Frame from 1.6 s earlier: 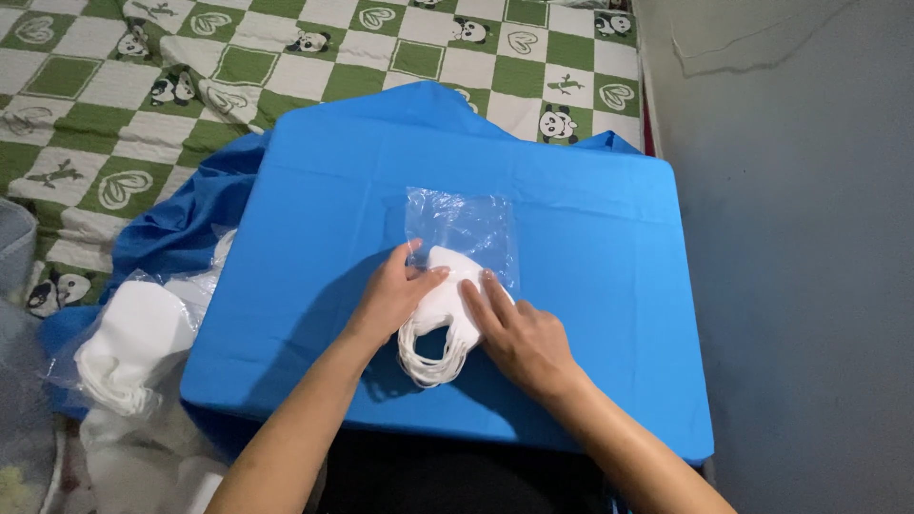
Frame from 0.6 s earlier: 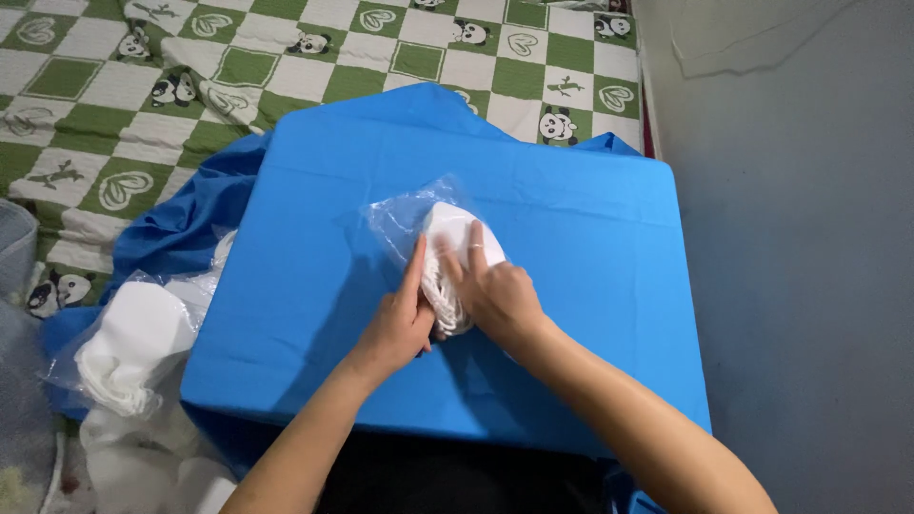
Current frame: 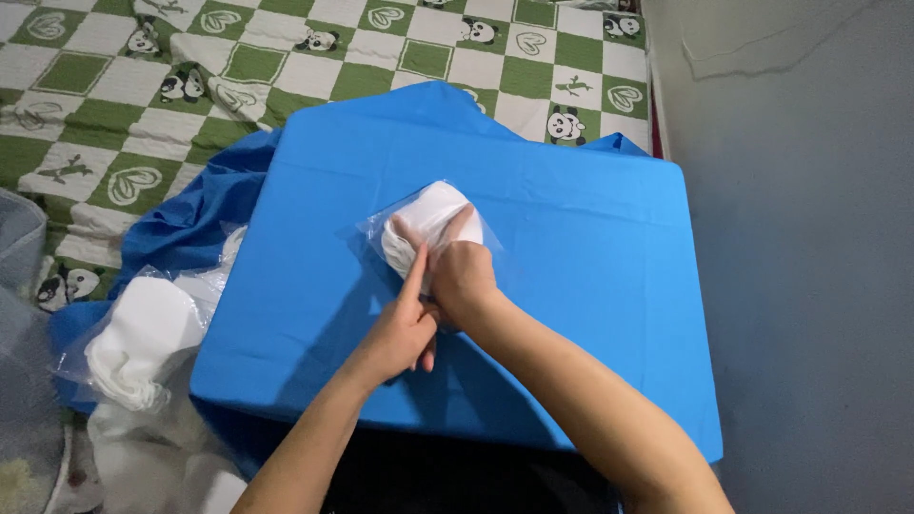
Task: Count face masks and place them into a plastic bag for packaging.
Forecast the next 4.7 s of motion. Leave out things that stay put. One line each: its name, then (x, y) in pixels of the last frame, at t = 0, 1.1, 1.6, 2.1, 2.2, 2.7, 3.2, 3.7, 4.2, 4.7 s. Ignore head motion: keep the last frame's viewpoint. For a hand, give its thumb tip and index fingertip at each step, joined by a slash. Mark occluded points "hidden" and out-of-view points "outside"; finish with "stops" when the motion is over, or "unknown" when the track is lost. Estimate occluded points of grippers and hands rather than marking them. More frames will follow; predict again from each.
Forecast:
stack of white face masks: (431, 223) (443, 240) (444, 240) (453, 247) (453, 247) (450, 248) (449, 251) (432, 274) (424, 301) (505, 325)
clear plastic bag: (426, 238) (433, 253) (434, 258) (441, 263) (442, 262) (440, 265) (439, 252) (429, 274) (421, 300) (505, 325)
left hand: (430, 322)/(421, 248) (437, 324)/(398, 270) (444, 337)/(412, 281) (428, 295)/(440, 260) (417, 295)/(439, 260) (425, 295)/(424, 295) (415, 288)/(401, 296) (403, 317)/(359, 251) (378, 321)/(350, 247) (466, 334)/(449, 258)
right hand: (442, 263)/(396, 219) (472, 316)/(464, 270) (467, 317)/(476, 266) (481, 347)/(489, 317) (481, 334)/(481, 310) (499, 326)/(484, 300) (494, 279)/(496, 276) (743, 235)/(750, 207) (664, 372)/(683, 356) (675, 434)/(686, 440)

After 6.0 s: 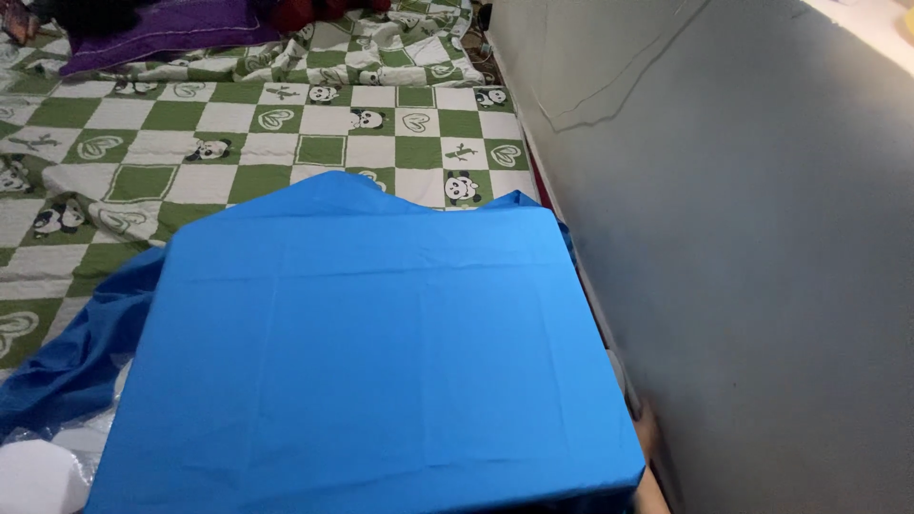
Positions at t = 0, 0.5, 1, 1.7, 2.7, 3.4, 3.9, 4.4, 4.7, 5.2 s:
clear plastic bag: (43, 471) (203, 405) (278, 374) (418, 325) (243, 292) stops
stack of white face masks: (40, 478) (192, 407) (283, 365) (381, 366) (511, 284) (451, 301) stops
white face mask: hidden hidden hidden hidden (529, 263) (421, 327) (408, 344) (409, 345) (409, 353) (409, 353)
right hand: (628, 389)/(623, 387) (655, 350)/(650, 336) (454, 371)/(424, 338) (440, 388)/(447, 321) (554, 266)/(568, 241) (497, 325)/(494, 308) (459, 349)/(445, 335) (469, 349)/(458, 331) (550, 291)/(551, 271) (549, 287)/(575, 257)

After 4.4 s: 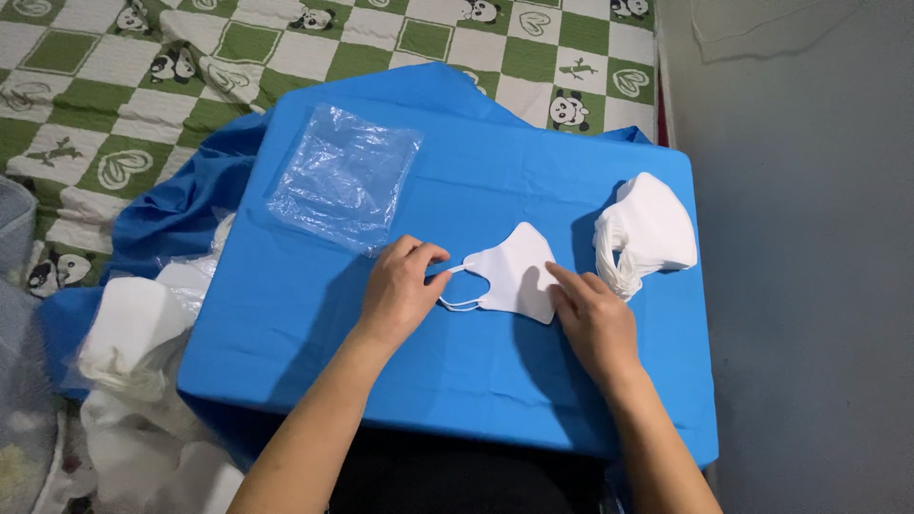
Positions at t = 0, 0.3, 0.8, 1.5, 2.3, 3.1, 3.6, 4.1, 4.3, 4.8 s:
white face mask: hidden hidden (652, 217) (573, 239) (517, 271) (517, 274) (517, 274) (517, 274) (517, 274) hidden
white face mask: hidden hidden hidden hidden hidden hidden (653, 218) (660, 216) (611, 238) (524, 270)
left hand: (444, 274)/(443, 259) (449, 276)/(443, 256) (452, 270)/(443, 254) (487, 282)/(473, 221) (449, 278)/(456, 263) (451, 280)/(446, 260) (450, 253)/(441, 248) (451, 259)/(448, 248) (474, 271)/(464, 235) (455, 269)/(463, 245)
right hand: (555, 291)/(549, 270) (666, 252)/(675, 230) (660, 247)/(701, 221) (618, 276)/(626, 254) (560, 297)/(560, 265) (604, 287)/(603, 259) (668, 249)/(701, 232) (700, 244)/(702, 243) (660, 278)/(664, 263) (566, 304)/(577, 263)

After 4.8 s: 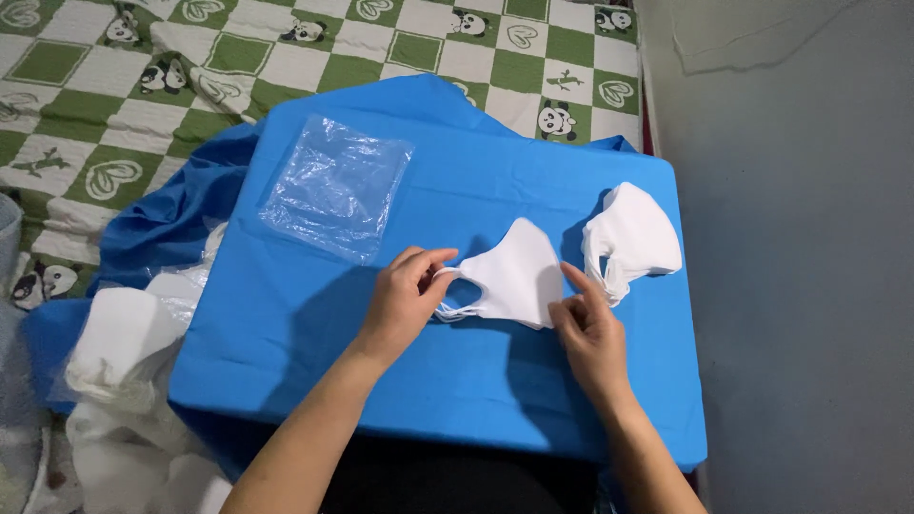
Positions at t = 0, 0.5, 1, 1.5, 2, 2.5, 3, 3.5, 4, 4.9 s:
white face mask: hidden hidden hidden hidden (640, 222) (635, 226) (646, 223) (508, 263) (508, 273) (505, 272)
left hand: (447, 274)/(456, 251) (442, 280)/(447, 268) (442, 274)/(444, 265) (456, 277)/(444, 258) (453, 270)/(443, 258) (451, 271)/(442, 258) (457, 269)/(454, 255) (463, 285)/(464, 253) (438, 270)/(445, 253) (441, 288)/(446, 268)
right hand: (557, 307)/(567, 268) (544, 308)/(537, 286) (544, 305)/(537, 284) (641, 265)/(649, 243) (644, 256)/(683, 229) (644, 255)/(672, 242) (654, 255)/(679, 226) (543, 298)/(544, 261) (544, 295)/(542, 266) (541, 295)/(539, 268)

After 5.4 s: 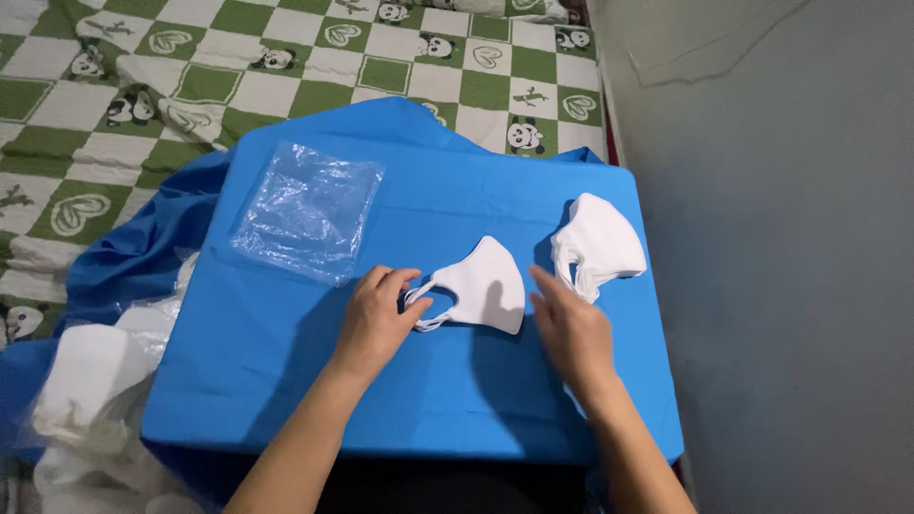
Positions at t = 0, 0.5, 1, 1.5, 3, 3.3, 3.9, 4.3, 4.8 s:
white face mask: hidden (601, 234) (601, 231) (606, 234) (479, 284) stops
white face mask: hidden hidden hidden hidden hidden hidden hidden (603, 233) (583, 238)
left hand: (425, 301)/(417, 278) (429, 296)/(415, 273) (425, 295)/(414, 272) (432, 286)/(423, 257) (432, 300)/(424, 274) (413, 295)/(423, 281) (428, 296)/(422, 276) (427, 296)/(421, 278) (442, 293)/(432, 259)
right hand: (538, 299)/(536, 270) (613, 256)/(645, 235) (633, 248)/(643, 238) (642, 252)/(649, 246) (516, 299)/(513, 274) (516, 302)/(510, 281) (626, 250)/(655, 226) (631, 252)/(646, 246) (623, 262)/(632, 241)

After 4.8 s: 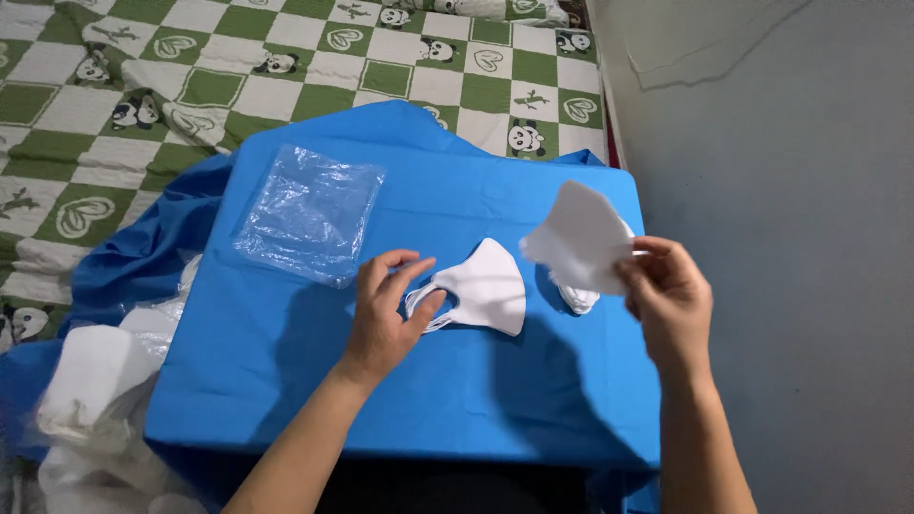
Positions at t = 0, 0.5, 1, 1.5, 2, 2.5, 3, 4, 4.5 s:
white face mask: (583, 240) (490, 278) (482, 285) (483, 284) (485, 285) (485, 285) hidden hidden hidden
white face mask: hidden hidden hidden hidden (606, 234) (591, 234) (491, 277) (488, 286) (486, 285)
left hand: (443, 295)/(433, 261) (417, 282)/(419, 259) (433, 304)/(427, 274) (426, 299)/(425, 277) (435, 297)/(423, 272) (449, 301)/(439, 265) (427, 287)/(426, 258) (430, 301)/(426, 276) (432, 299)/(424, 270)
right hand: (623, 264)/(632, 243) (528, 304)/(539, 262) (515, 308)/(514, 281) (526, 309)/(520, 281) (612, 260)/(649, 235) (623, 262)/(624, 258) (529, 302)/(537, 265) (540, 300)/(535, 276) (601, 257)/(634, 232)

